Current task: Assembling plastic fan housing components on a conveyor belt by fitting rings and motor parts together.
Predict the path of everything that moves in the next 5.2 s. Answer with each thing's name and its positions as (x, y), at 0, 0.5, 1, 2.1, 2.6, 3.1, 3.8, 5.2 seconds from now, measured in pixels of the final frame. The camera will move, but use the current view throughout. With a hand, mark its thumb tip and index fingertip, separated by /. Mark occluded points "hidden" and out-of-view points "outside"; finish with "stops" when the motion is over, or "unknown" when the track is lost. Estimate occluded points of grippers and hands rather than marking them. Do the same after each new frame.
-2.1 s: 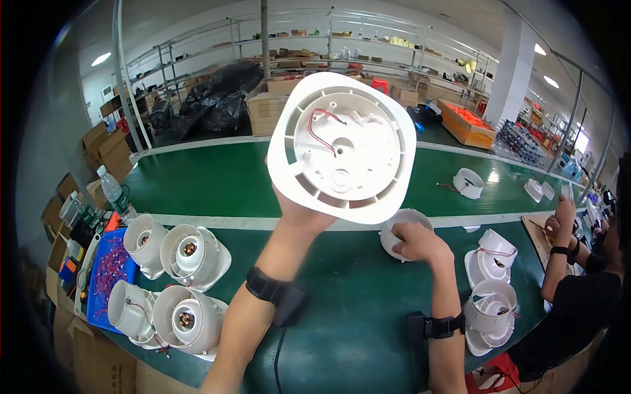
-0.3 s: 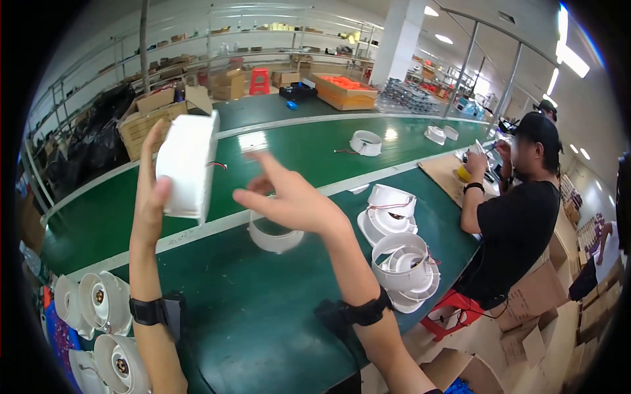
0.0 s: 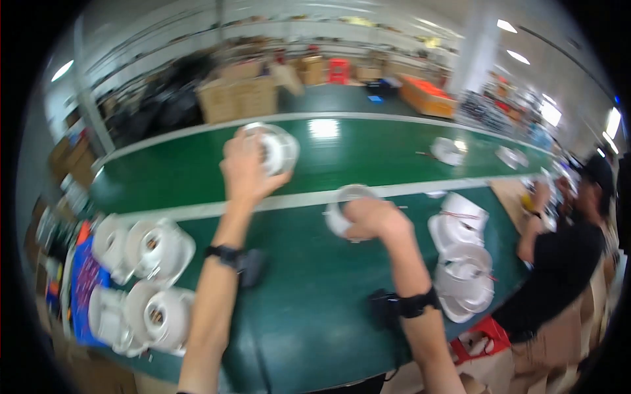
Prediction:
white fan housing with motor: (271, 150) (261, 161) (273, 163) (282, 162) stops
white plastic ring with wire: (352, 210) (348, 201) (314, 166) (387, 160) stops
white fan housing with motor: (463, 293) (463, 293) (463, 293) (463, 293) (463, 293) (463, 293) (463, 293) (439, 302)
white plastic ring with wire: (464, 269) (464, 269) (464, 269) (464, 269) (464, 269) (464, 269) (464, 269) (428, 274)
left hand: (281, 171)/(260, 131) (273, 170)/(246, 143) (258, 157)/(237, 145) (236, 142)/(238, 143) (261, 161)/(260, 159) (393, 221)/(394, 221) (329, 362)/(337, 323) (425, 306)/(422, 293)
right hand: (350, 232)/(356, 226) (370, 208)/(371, 201) (334, 175)/(333, 171) (347, 188)/(351, 194) (344, 207)/(348, 209) (357, 204)/(356, 204) (320, 197)/(315, 183) (433, 329)/(450, 314)

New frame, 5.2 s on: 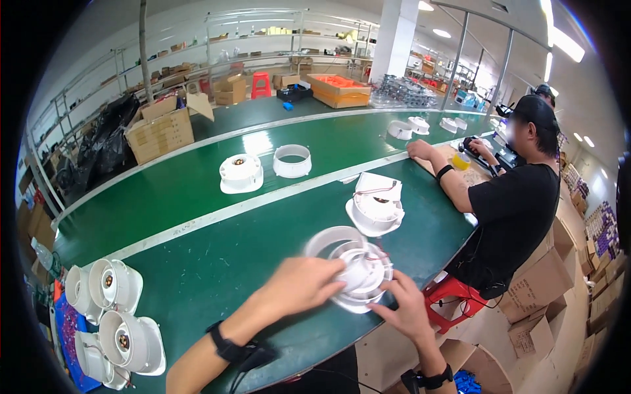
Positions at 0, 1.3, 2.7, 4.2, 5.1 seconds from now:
white fan housing with motor: (362, 278) (211, 175) (163, 187) (213, 172) (188, 194)
white plastic ring with wire: (335, 253) (199, 249) stops
left hand: (342, 285)/(336, 273) (189, 216)/(184, 190) (102, 184)/(129, 161) (185, 170)/(179, 149) (163, 162)/(180, 173)
right hand: (371, 305)/(383, 288) (250, 188)/(256, 166) (204, 216)/(196, 140) (206, 188)/(219, 141) (209, 234)/(181, 174)

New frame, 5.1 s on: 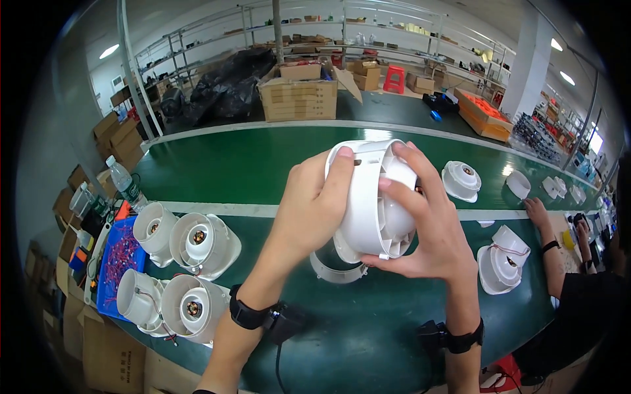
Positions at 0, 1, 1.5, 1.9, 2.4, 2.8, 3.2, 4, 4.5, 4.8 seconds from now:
white fan housing with motor: (373, 202) (399, 196) (388, 201) (449, 177) (470, 205) (430, 245) (417, 194) (407, 176) (448, 183) (448, 183)
white plastic ring with wire: (338, 261) (338, 261) (338, 261) (338, 261) (338, 261) (338, 261) (338, 261) (338, 261) (336, 251) (381, 243)
left hand: (350, 149)/(361, 167) (365, 162)/(364, 132) (357, 167)/(355, 175) (395, 196)/(381, 127) (409, 280)/(416, 148) (360, 197)/(360, 145) (340, 173)/(339, 163) (337, 218)/(338, 192) (344, 224)/(348, 197) (369, 223)/(375, 193)
right hand: (371, 251)/(382, 179) (386, 250)/(391, 186) (380, 254)/(386, 179) (521, 180)/(463, 141) (490, 160)/(419, 126) (494, 265)/(398, 161) (436, 209)/(429, 132) (390, 170)/(408, 143) (342, 282)/(342, 269) (370, 242)/(370, 237)

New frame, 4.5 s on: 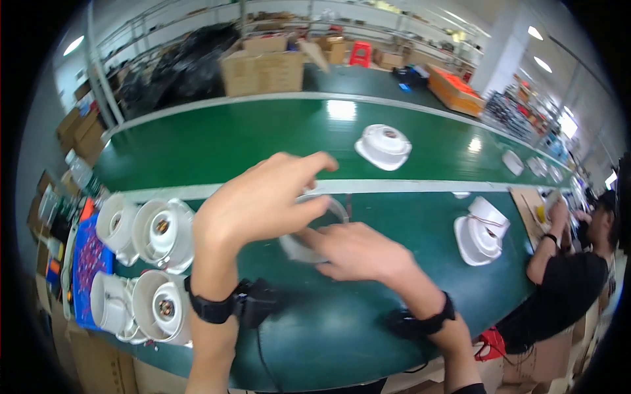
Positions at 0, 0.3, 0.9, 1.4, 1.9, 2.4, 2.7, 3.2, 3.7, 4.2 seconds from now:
white plastic ring with wire: (314, 229) (420, 216) (503, 173) (590, 179) (520, 211) (385, 147) (390, 152) (450, 160) stops
white fan housing with motor: (478, 240) (478, 240) (478, 240) (478, 240) (478, 240) (478, 240) (478, 240) (477, 243) (451, 235) (450, 235)
white plastic ring with wire: (489, 216) (489, 216) (489, 216) (489, 216) (489, 216) (489, 216) (489, 216) (487, 220) (450, 220) (455, 217)
left hand: (322, 199)/(323, 171) (349, 196)/(353, 164) (381, 164)/(393, 125) (364, 165)/(375, 138) (346, 173)/(367, 151) (345, 213)/(359, 173) (349, 225)/(364, 189) (354, 235)/(372, 204) (372, 251)/(383, 226) (371, 256)/(385, 227)
right hand: (321, 261)/(320, 248) (349, 217)/(349, 212) (483, 184)/(451, 182) (460, 254)/(441, 225) (400, 237)/(374, 205) (387, 171)/(382, 162) (389, 177)/(384, 161) (484, 225)/(495, 219) (449, 249)/(456, 240) (449, 244)/(462, 230)

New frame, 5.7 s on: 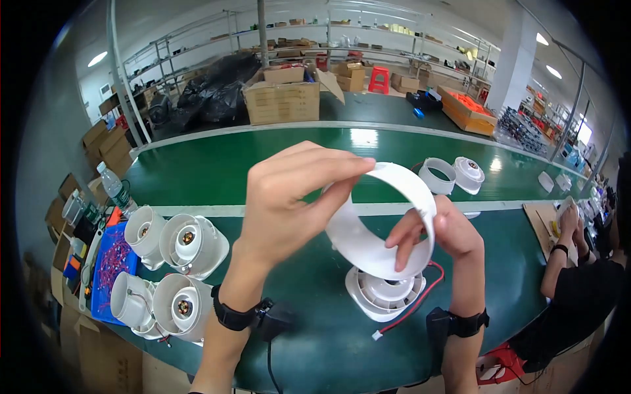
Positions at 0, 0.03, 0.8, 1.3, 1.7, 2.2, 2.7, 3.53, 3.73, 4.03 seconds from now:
white plastic ring with wire: (380, 221) (386, 215) (352, 204) (340, 230) (404, 214) (252, 260) (148, 241) (131, 250) (132, 234) (163, 221)
left hand: (344, 175)/(366, 158) (343, 176)/(367, 160) (346, 176)/(341, 173) (357, 184)/(352, 177) (347, 182)/(339, 177) (101, 255)/(111, 253) (106, 253)/(121, 258) (102, 266)/(101, 273) stops
right hand: (435, 226)/(390, 242) (429, 224)/(388, 240) (408, 261)/(384, 224) (434, 173)/(408, 180) (451, 183)/(429, 158) (375, 178)/(375, 183) (404, 197)/(401, 196) (414, 180)/(387, 148) (402, 165)/(388, 150) (375, 160)/(360, 147)

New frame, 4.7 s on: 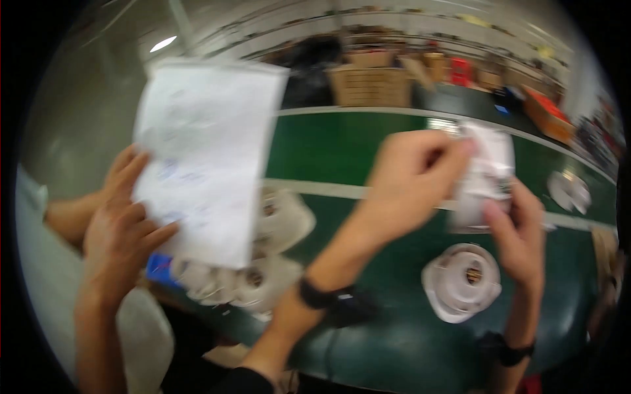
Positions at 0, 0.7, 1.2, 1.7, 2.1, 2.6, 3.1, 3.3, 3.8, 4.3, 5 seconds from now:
white fan housing with motor: (461, 282) (461, 282) (461, 282) (461, 282) (461, 282) (461, 282) (461, 282) (461, 282) (461, 282) (477, 287) (512, 195)
white plastic ring with wire: (483, 177) (465, 165) (476, 172) (476, 196) (474, 222) (479, 212) (456, 175) (418, 158) (432, 153) (432, 153) hidden
left hand: (474, 146)/(466, 176) (468, 173)/(457, 164) (486, 168)/(472, 182) (461, 130)/(457, 142) (457, 147)/(460, 144) (471, 218)/(459, 172) (429, 159)/(422, 160) (408, 154)/(405, 164) (462, 194)/(454, 174) (463, 318)/(494, 249) (475, 245)/(455, 121)
right hand: (493, 206)/(482, 191) (477, 201)/(465, 192) (500, 194)/(495, 167) unknown

